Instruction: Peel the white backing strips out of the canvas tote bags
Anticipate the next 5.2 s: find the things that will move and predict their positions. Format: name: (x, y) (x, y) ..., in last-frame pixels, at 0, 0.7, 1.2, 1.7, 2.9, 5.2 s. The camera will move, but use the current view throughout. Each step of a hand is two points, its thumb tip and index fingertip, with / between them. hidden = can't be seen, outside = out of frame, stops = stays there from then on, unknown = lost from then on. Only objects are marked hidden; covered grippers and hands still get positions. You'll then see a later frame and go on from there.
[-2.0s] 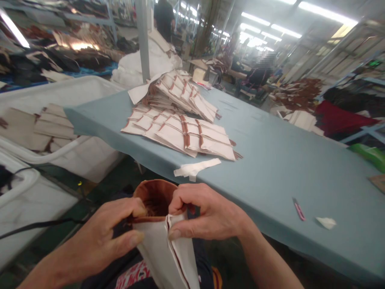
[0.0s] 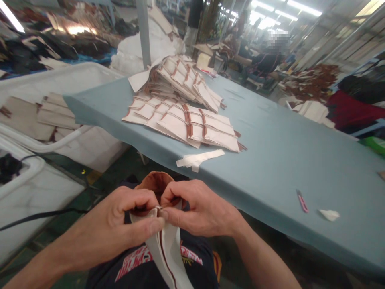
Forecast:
cream canvas tote bag with brown lining: (164, 233) (158, 236) (155, 238) (154, 241) (163, 240) (156, 213)
left hand: (159, 211)/(146, 229) (150, 209)/(147, 228) (148, 218)/(156, 223) unknown
right hand: (154, 217)/(170, 215) (161, 213)/(165, 215) (161, 216)/(162, 222) (148, 222)/(156, 221) (153, 216)/(159, 217) (187, 168)/(186, 156)

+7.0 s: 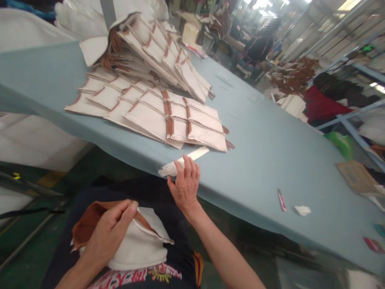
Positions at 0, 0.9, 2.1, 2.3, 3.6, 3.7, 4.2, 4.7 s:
cream canvas tote bag with brown lining: (134, 238) (115, 262) (158, 220) (166, 212) (192, 212) (191, 211) (194, 200) (196, 195)
stack of white backing strips: (183, 161) (178, 166) (187, 162) (187, 165) (218, 162) (218, 162) (222, 161) (225, 161)
left hand: (140, 203)/(130, 221) (128, 221)/(118, 240) (169, 175)/(169, 168) (179, 173)/(180, 169) (206, 179)/(205, 166) (205, 178)/(203, 164) (208, 166)/(200, 165) (208, 162)/(203, 164)
right hand: (172, 174)/(173, 162) (164, 175)/(171, 164) (182, 165)/(181, 171) (183, 163)/(182, 166) (211, 159)/(215, 170) (210, 159)/(214, 170) (209, 160)/(209, 170) (212, 161)/(209, 170)

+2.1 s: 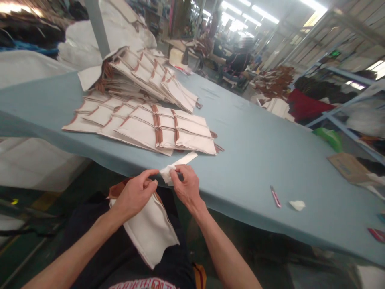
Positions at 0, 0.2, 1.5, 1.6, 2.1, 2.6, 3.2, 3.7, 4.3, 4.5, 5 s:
cream canvas tote bag with brown lining: (149, 225) (158, 217) (184, 215) (183, 214) (186, 204) (187, 198) (186, 199) stops
single white backing strip: hidden hidden hidden hidden hidden hidden hidden (206, 160) (217, 156) stops
stack of white backing strips: (176, 167) (177, 170) (207, 165) (207, 165) (211, 164) (213, 164) (213, 164) (211, 165) (203, 165) stops
left hand: (158, 180)/(160, 175) (168, 178)/(171, 174) (196, 182)/(196, 170) (196, 181)/(194, 169) (197, 169)/(191, 170) (197, 166)/(193, 169) (196, 165)/(193, 165) (195, 168)/(190, 163) (196, 171)/(192, 165) (196, 171)/(191, 165) (200, 175)/(195, 162)
right hand: (172, 170)/(172, 177) (174, 169)/(173, 172) (200, 162)/(205, 173) (200, 163)/(204, 173) (199, 164)/(200, 174) (201, 165)/(200, 174) (203, 163)/(200, 171) (209, 159)/(203, 168) (220, 155)/(215, 161) (221, 156)/(216, 161) (223, 155)/(218, 157)

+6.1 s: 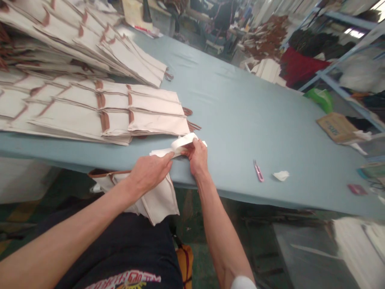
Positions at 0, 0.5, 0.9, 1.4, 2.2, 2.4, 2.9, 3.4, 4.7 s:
cream canvas tote bag with brown lining: (149, 199) (149, 195) (151, 194) (151, 192) (145, 186) (145, 184) (152, 205) (164, 187) (166, 187)
single white backing strip: (189, 138) (201, 137) (210, 137) (209, 141) (211, 140) (216, 144) (217, 140) (223, 139) (237, 135)
stack of white backing strips: (170, 152) (172, 152) (174, 151) (175, 151) (166, 150) (171, 152) (174, 152) (180, 152) (184, 152)
left hand: (168, 163)/(170, 157) (168, 163)/(169, 156) (168, 163)/(169, 155) (163, 158)/(163, 152) (144, 153)/(140, 158) (149, 152)/(144, 158) (167, 169)/(164, 166) (181, 153)/(181, 153) (184, 152)/(179, 153)
right hand: (192, 137)/(189, 139) (208, 131)/(206, 135) (218, 131)/(215, 132) (217, 131)/(212, 136) (218, 134)/(216, 132) (221, 135)/(220, 133) (221, 136)/(220, 132) (225, 135)/(226, 134) (239, 127)/(241, 130)

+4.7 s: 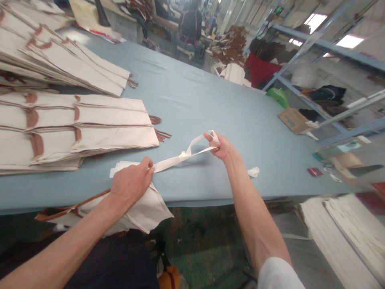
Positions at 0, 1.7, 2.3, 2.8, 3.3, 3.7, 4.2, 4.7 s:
cream canvas tote bag with brown lining: (132, 212) (131, 211) (134, 210) (128, 217) (124, 215) (118, 216) (114, 217) (103, 220)
single white backing strip: (208, 140) (216, 136) (236, 128) (225, 129) (214, 177) (158, 190) (154, 192) (164, 183)
stack of white backing strips: (152, 167) (150, 166) (152, 165) (153, 168) (152, 168) (148, 170) (145, 169) (141, 171)
left hand: (151, 167)/(148, 168) (151, 168)/(147, 168) (149, 167)/(147, 168) (152, 174)/(155, 167) (150, 171)/(151, 166) (152, 174)/(149, 169) (142, 175)/(138, 172) (124, 172)/(122, 177)
right hand: (209, 131)/(210, 134) (219, 125)/(218, 127) (237, 118)/(236, 121) (231, 122)/(229, 120) (211, 168)/(198, 157) (156, 181)/(144, 170) (154, 186)/(150, 171) (165, 172)/(161, 163)

